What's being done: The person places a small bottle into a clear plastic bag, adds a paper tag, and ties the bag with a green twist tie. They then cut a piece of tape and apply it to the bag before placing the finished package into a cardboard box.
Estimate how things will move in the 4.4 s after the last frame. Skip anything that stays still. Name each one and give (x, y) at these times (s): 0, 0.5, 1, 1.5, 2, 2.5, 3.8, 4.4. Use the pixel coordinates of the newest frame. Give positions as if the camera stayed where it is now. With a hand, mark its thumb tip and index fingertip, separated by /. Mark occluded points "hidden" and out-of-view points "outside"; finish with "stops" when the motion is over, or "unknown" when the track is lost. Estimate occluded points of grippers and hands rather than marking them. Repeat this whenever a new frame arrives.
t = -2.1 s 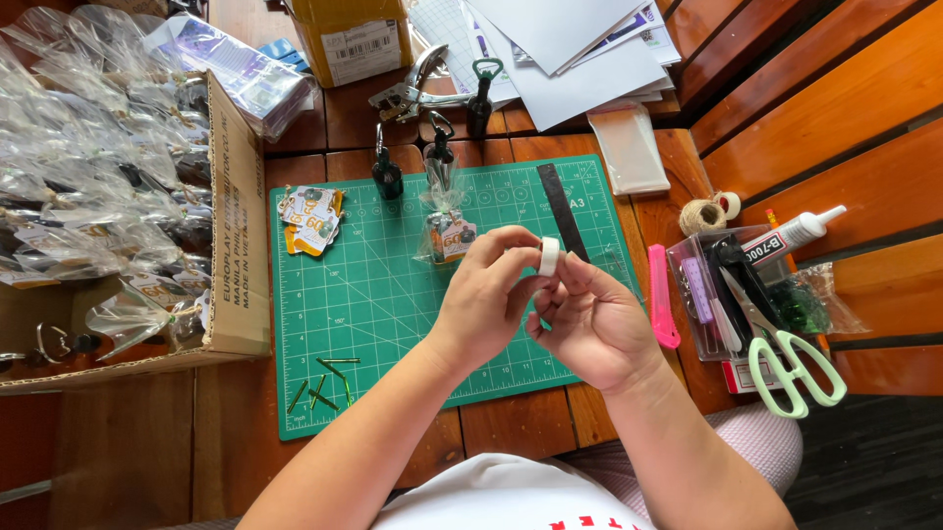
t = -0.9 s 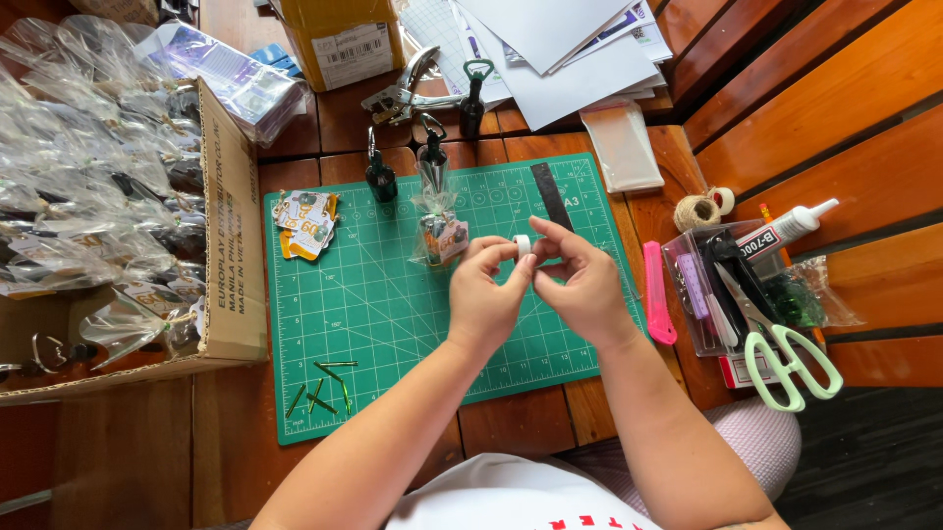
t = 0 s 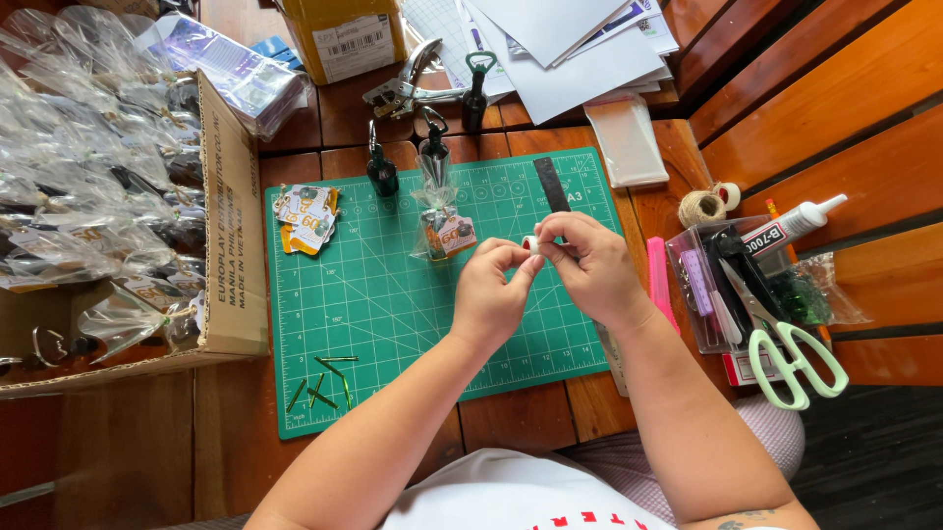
small white tape roll with red core: (530, 244) (538, 254) (552, 262) (551, 264) (550, 267) (550, 266) (578, 286) (582, 291)
scissors with mint green handles: (772, 331) (772, 331) (772, 331) (772, 331) (764, 317) (805, 352) (660, 292) (661, 293)
left hand: (540, 258)/(536, 263) (546, 261)/(531, 272) (566, 271)/(553, 250) (567, 266)/(552, 237) (561, 266)/(552, 246) (563, 272)/(559, 248) (588, 301)/(587, 265) (591, 306)/(590, 272)
right hand: (541, 240)/(539, 241) (554, 232)/(552, 240) (564, 234)/(562, 240) (566, 233)/(563, 235) (755, 317)/(763, 293) (811, 389)/(815, 345) (663, 337)/(638, 279) (664, 321)/(639, 284)

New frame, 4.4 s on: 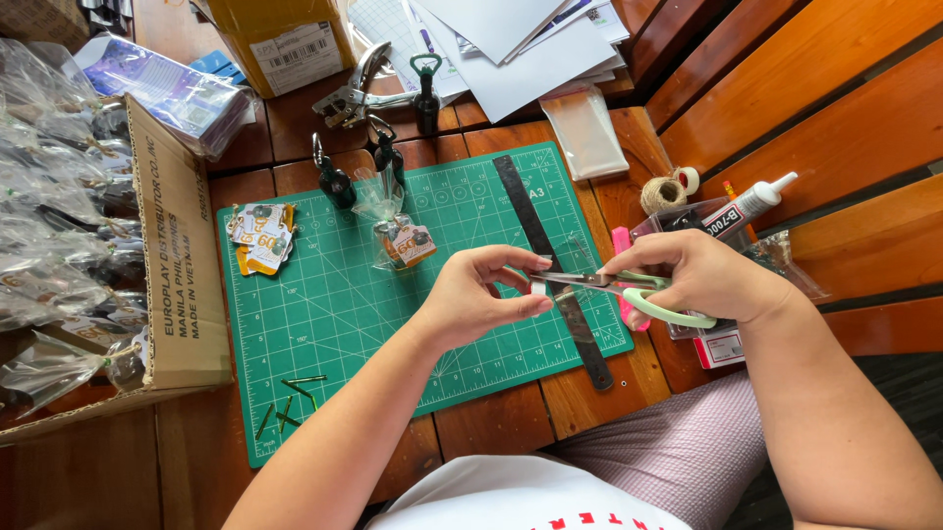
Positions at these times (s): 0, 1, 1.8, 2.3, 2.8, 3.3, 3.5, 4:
small white tape roll with red core: (539, 290) (544, 265) (521, 267) stops
scissors with mint green handles: (619, 286) (732, 303) stops
small bottle in clear bag with tag: (401, 234) (401, 234) (401, 234) (398, 239) (364, 232) stops
left hand: (549, 304)/(547, 270) (563, 279)/(560, 228) (524, 344)/(531, 303) (404, 274)/(380, 222) (414, 266)/(402, 234) stops
right hand: (626, 313)/(600, 277) (729, 316)/(749, 293) (547, 297)/(544, 296) (523, 272)/(532, 243) (444, 265)/(463, 197) (435, 269)/(461, 195) (444, 252)/(459, 200) (447, 251)/(454, 211)

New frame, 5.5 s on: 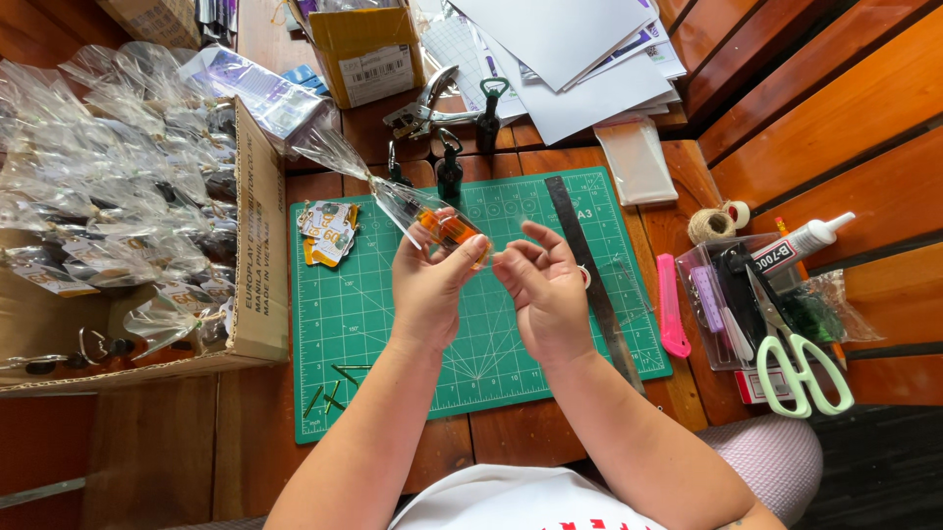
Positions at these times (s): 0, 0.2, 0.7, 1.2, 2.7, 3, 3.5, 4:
small bottle in clear bag with tag: (429, 221) (418, 212) (423, 215) (428, 224) (436, 232) (454, 236) (467, 230) (462, 244)
left hand: (485, 239)/(454, 217) (479, 234)/(444, 208) (481, 233)/(441, 206) (484, 235)/(445, 207) (470, 234)/(457, 214) (483, 240)/(451, 226) (473, 250)/(454, 239) (476, 262)/(450, 254)
right hand: (511, 251)/(531, 225) (526, 243)/(522, 243) (499, 246)/(497, 250) (498, 246)/(501, 250) (523, 257)/(508, 239) (531, 261)/(532, 249) (586, 265)/(586, 254) (652, 268)/(656, 255)

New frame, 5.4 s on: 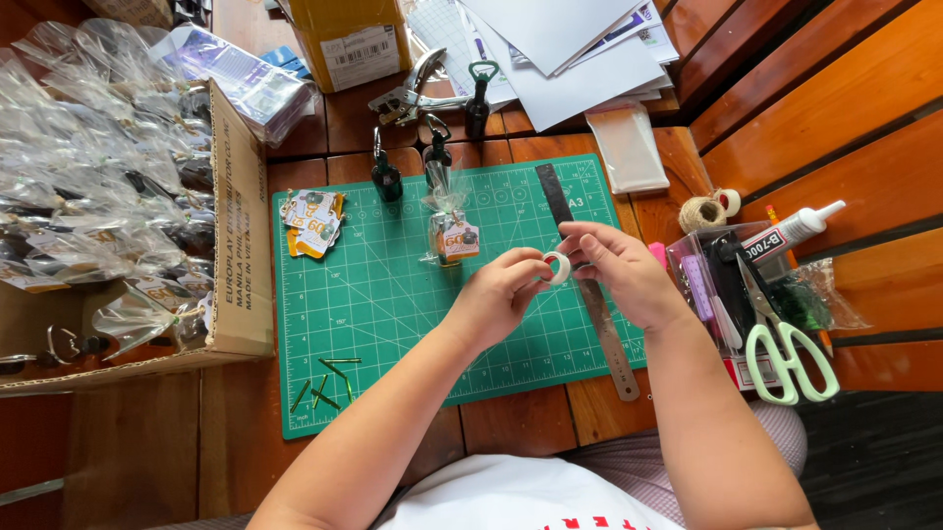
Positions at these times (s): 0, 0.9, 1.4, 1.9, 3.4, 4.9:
small white tape roll with red core: (556, 268) (552, 262) (560, 268) (565, 280) (564, 286) (574, 280)
scissors with mint green handles: (771, 324) (771, 324) (771, 324) (771, 324) (644, 321) (708, 314)
left hand: (547, 282)/(551, 281) (559, 276)/(547, 284) (580, 269)/(556, 239) (586, 287)/(573, 247) (579, 297)/(582, 258) (591, 292)/(600, 249)
right hand: (582, 237)/(560, 228) (561, 241)/(560, 242) (565, 233)/(568, 236) (602, 255)/(621, 214) (636, 373)/(633, 303) (693, 349)/(700, 287)

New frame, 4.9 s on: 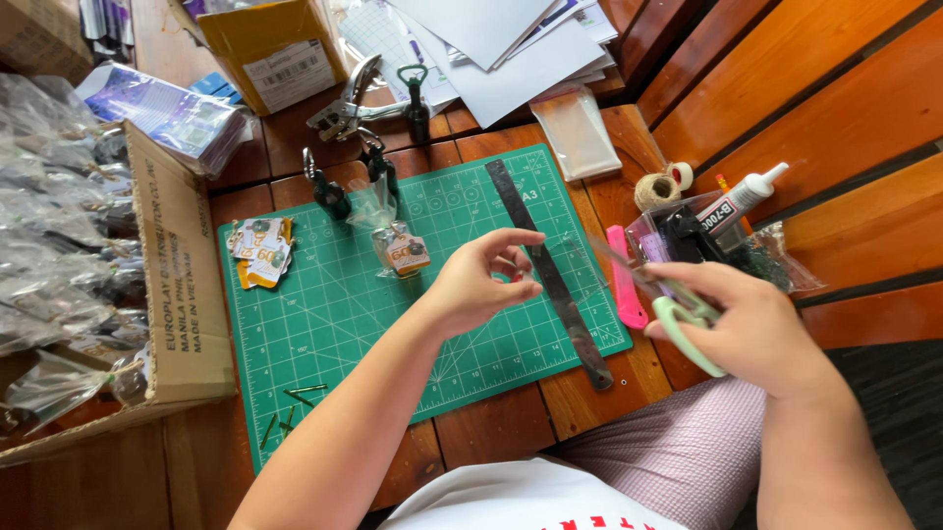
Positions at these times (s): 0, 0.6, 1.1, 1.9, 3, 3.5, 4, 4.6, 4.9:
small white tape roll with red core: (520, 280) hidden hidden (519, 259) stops
scissors with mint green handles: (659, 296) (720, 281) stops
left hand: (539, 290)/(544, 244) (558, 256)/(586, 213) (593, 307)/(603, 261) (355, 280)/(338, 243) (428, 241)/(409, 251) (437, 268)/(417, 247) (436, 263)/(403, 231) (424, 259)/(396, 234) (424, 265)/(386, 228)
right hand: (648, 333)/(649, 269) (720, 306)/(732, 274) (613, 271)/(617, 239) (548, 271)/(547, 274) (482, 287)/(494, 258) (436, 297)/(468, 250) (443, 277)/(467, 249) (431, 287)/(449, 268) (445, 291)/(469, 257)

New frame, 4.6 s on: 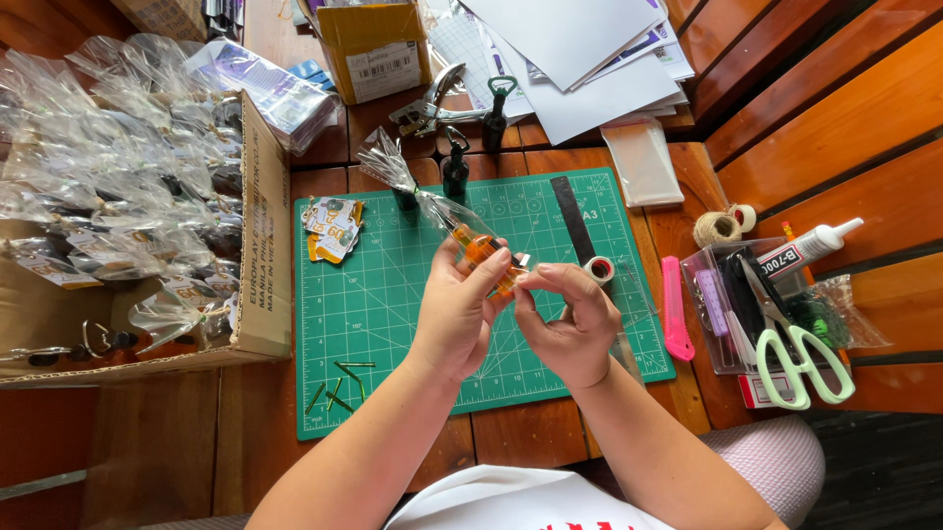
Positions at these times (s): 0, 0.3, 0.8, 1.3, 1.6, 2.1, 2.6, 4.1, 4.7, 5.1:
small bottle in clear bag with tag: (474, 244) (473, 235) (458, 226) (447, 210) (442, 208) (441, 210) (448, 218) (511, 321) (478, 345) (397, 375)
left hand: (504, 256)/(474, 231) (508, 262)/(471, 222) (503, 251)/(483, 223) (500, 228)/(466, 200) (498, 227)/(463, 199) (503, 233)/(468, 204) (478, 234)/(478, 207) (473, 371)/(522, 339) (457, 384)/(469, 357) (373, 397)/(419, 371)
right hand: (511, 283)/(537, 267) (524, 290)/(554, 260) (547, 274)/(563, 261) (525, 250)/(522, 254) (519, 249)/(519, 255) (517, 246)/(520, 254) (519, 245)/(522, 251) (546, 264)/(534, 249) (496, 344)/(479, 304) (409, 378)/(362, 340)

